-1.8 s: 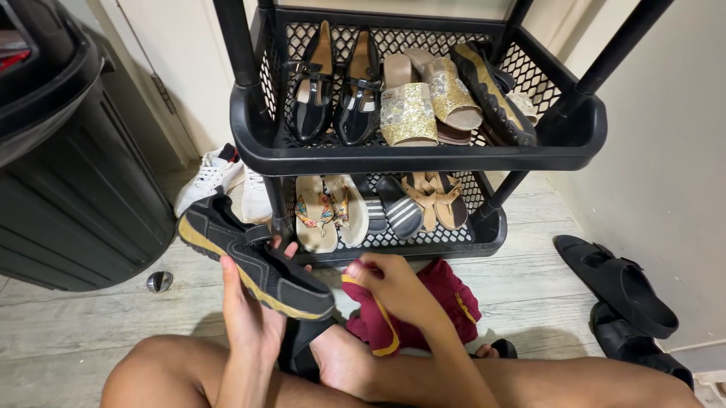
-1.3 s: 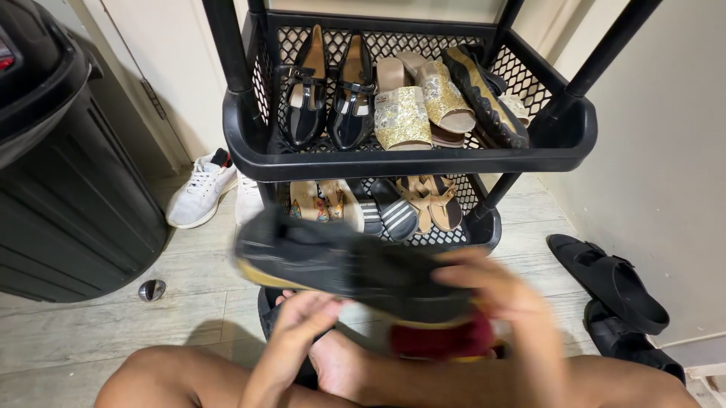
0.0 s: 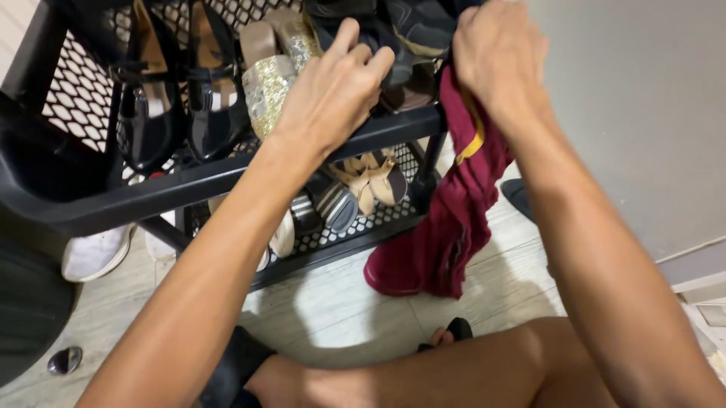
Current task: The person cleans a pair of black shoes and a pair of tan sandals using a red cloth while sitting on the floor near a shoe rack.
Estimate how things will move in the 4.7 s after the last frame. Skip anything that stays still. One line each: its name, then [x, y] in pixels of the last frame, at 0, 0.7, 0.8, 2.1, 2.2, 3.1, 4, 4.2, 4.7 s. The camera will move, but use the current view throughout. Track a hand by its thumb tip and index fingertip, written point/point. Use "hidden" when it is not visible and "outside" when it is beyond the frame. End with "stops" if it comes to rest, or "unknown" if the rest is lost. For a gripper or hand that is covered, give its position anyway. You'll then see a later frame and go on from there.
black shoe with tan sole: [354, 34] [383, 78] [390, 79] [376, 73] stops
black shoe with tan sole: [422, 25] [437, 66] stops
red cloth with yellow trim: [451, 210] [459, 227] [487, 231] [418, 266] [427, 273] [281, 393] [296, 379] [322, 368] [323, 371]
tan thong sandal: [358, 185] [358, 185] [358, 185] [372, 203] [351, 218] [130, 317] [191, 306] [239, 298] [217, 305]
left hand: [371, 84]/[374, 67] [370, 126]/[362, 113] [369, 134]/[378, 124] [376, 193]/[358, 174] [333, 210]/[315, 189] [40, 400]/[114, 336] [131, 350]/[171, 313] [189, 329]/[215, 320] [172, 353]/[197, 323]
right hand: [467, 27]/[478, 40] [488, 62]/[503, 95] [542, 100]/[523, 128] [382, 212]/[375, 218] [373, 231]/[371, 238] outside outside [236, 402]/[202, 369] [205, 402]/[186, 385]

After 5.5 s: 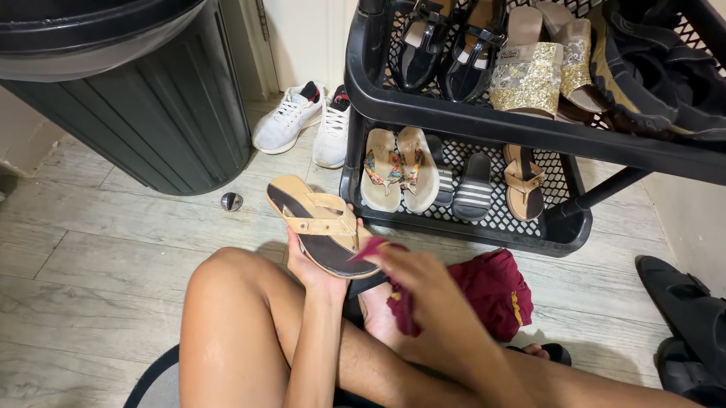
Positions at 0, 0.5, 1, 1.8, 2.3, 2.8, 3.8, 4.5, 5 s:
red cloth with yellow trim: [476, 292] [484, 290] [490, 290] [493, 278] [509, 272] [486, 255] [512, 279] [524, 277] [495, 243]
tan thong sandal: [322, 227] [367, 232] [365, 230] [418, 245] [420, 255] [450, 286] [422, 264] [434, 283] [470, 292]
left hand: [285, 228]/[317, 198] [341, 224]/[370, 209] [335, 221]/[361, 206] [389, 225]/[411, 220] [401, 229]/[403, 208] [446, 257]/[449, 234] [402, 243]/[419, 232] [427, 249]/[434, 230] [461, 271]/[462, 240]
right hand: [405, 328]/[383, 269] [414, 289]/[399, 252] [425, 278]/[409, 261] [499, 241]/[493, 225] [447, 258]/[430, 231] [492, 234]/[491, 210] [435, 248]/[427, 215] [467, 232]/[462, 201] [506, 222]/[501, 206]

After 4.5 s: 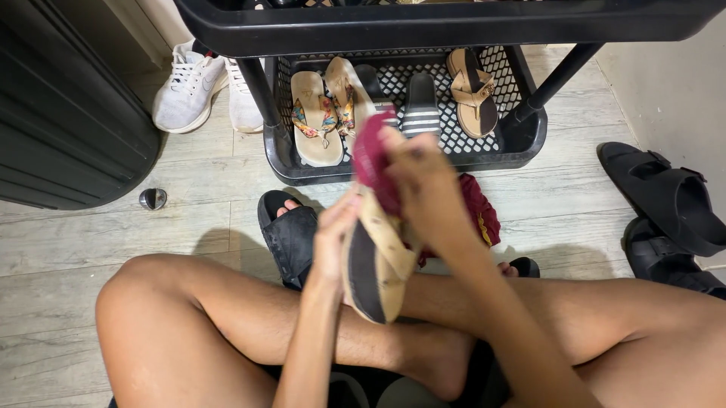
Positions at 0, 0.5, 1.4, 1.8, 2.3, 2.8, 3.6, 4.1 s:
red cloth with yellow trim: [467, 210] [431, 177] [420, 186] [458, 211] [413, 180] [412, 198] [444, 226] [440, 227]
tan thong sandal: [377, 238] [414, 239] [395, 241] [354, 216] [395, 235] [381, 236] [310, 202] [293, 201]
left hand: [359, 203]/[368, 178] [398, 220]/[398, 182] [377, 205]/[389, 175] [318, 198]/[330, 173] [379, 200]/[381, 170] [368, 198]/[365, 170] [278, 196]/[275, 163] [261, 195]/[256, 165]
right hand: [398, 173]/[382, 138] [439, 150]/[430, 132] [402, 153]/[407, 122] [352, 205]/[347, 171] [408, 160]/[412, 145] [398, 166]/[404, 153] [329, 243]/[332, 225] [334, 251]/[347, 248]

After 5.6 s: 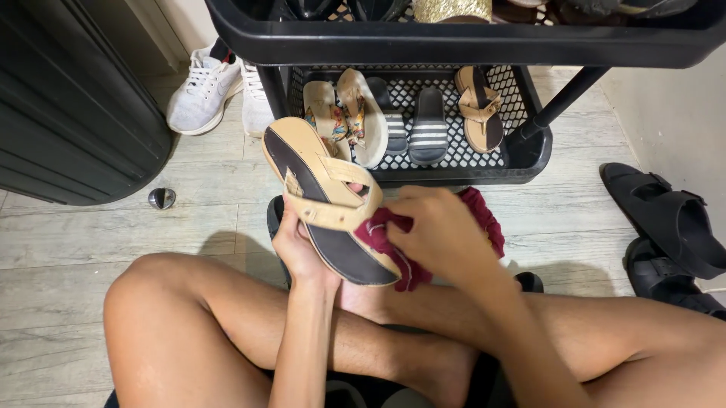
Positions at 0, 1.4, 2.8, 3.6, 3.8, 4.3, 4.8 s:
red cloth with yellow trim: [471, 227] [433, 211] [466, 231] [482, 221] [469, 209] [468, 218] [422, 236]
tan thong sandal: [329, 204] [379, 215] [312, 201] [388, 137] [338, 136] [346, 153] [365, 166]
left hand: [284, 196]/[321, 170] [332, 194]/[357, 180] [270, 202]/[301, 177] [347, 113]/[382, 111] [300, 125]/[339, 111] [311, 133]/[345, 115] [319, 133]/[351, 122]
right hand: [389, 227]/[385, 213] [426, 182]/[426, 163] [356, 244]/[355, 226] [385, 188]/[392, 174] [353, 218]/[351, 201] [391, 186]/[388, 164] [407, 176]/[408, 159]

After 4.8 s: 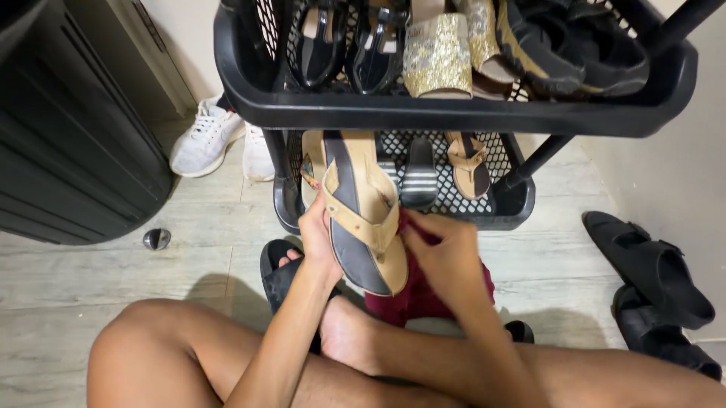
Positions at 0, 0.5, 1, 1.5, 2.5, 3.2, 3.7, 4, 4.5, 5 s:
red cloth with yellow trim: [417, 286] [415, 287] [420, 271] [435, 288] [438, 254] [430, 261] [425, 266] [438, 255] [429, 261] [429, 264]
tan thong sandal: [363, 213] [363, 211] [365, 222] [397, 237] [385, 238] [381, 249] [378, 255] [394, 243] [377, 235] [370, 230]
left hand: [320, 183]/[351, 172] [329, 182]/[365, 176] [342, 189]/[356, 180] [383, 206]/[396, 190] [384, 216]/[378, 186] unknown
right hand: [403, 226]/[403, 210] [384, 245]/[381, 232] [414, 228]/[416, 213] [405, 239]/[406, 227] [355, 314]/[347, 274] [276, 337]/[258, 308] [278, 339]/[257, 315] [257, 319]/[235, 296] [321, 303]/[299, 276] [399, 232]/[392, 201]

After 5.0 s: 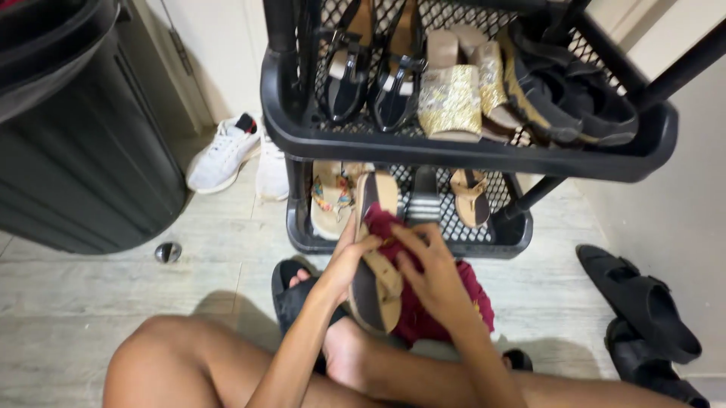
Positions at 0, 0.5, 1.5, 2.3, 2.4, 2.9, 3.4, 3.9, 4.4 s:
red cloth with yellow trim: [429, 295] [425, 297] [457, 305] [450, 283] [475, 290] [530, 291] [544, 288] [539, 285] [535, 288]
tan thong sandal: [374, 258] [378, 265] [377, 277] [399, 267] [408, 258] [463, 210] [455, 210] [466, 208] [451, 202]
left hand: [377, 242]/[374, 205] [362, 226]/[377, 215] [363, 240]/[374, 223] [373, 227]/[395, 233] [375, 226]/[392, 222] [442, 175]/[441, 172] [437, 180]/[431, 175] [436, 184]/[430, 173] [482, 211]/[478, 187]
right hand: [402, 262]/[398, 234] [401, 252]/[408, 229] [397, 247]/[403, 228] [467, 223]/[473, 207] [519, 235]/[521, 223] [611, 242]/[610, 232] [606, 241]/[606, 233] [597, 239]/[598, 231] [589, 240]/[588, 229]

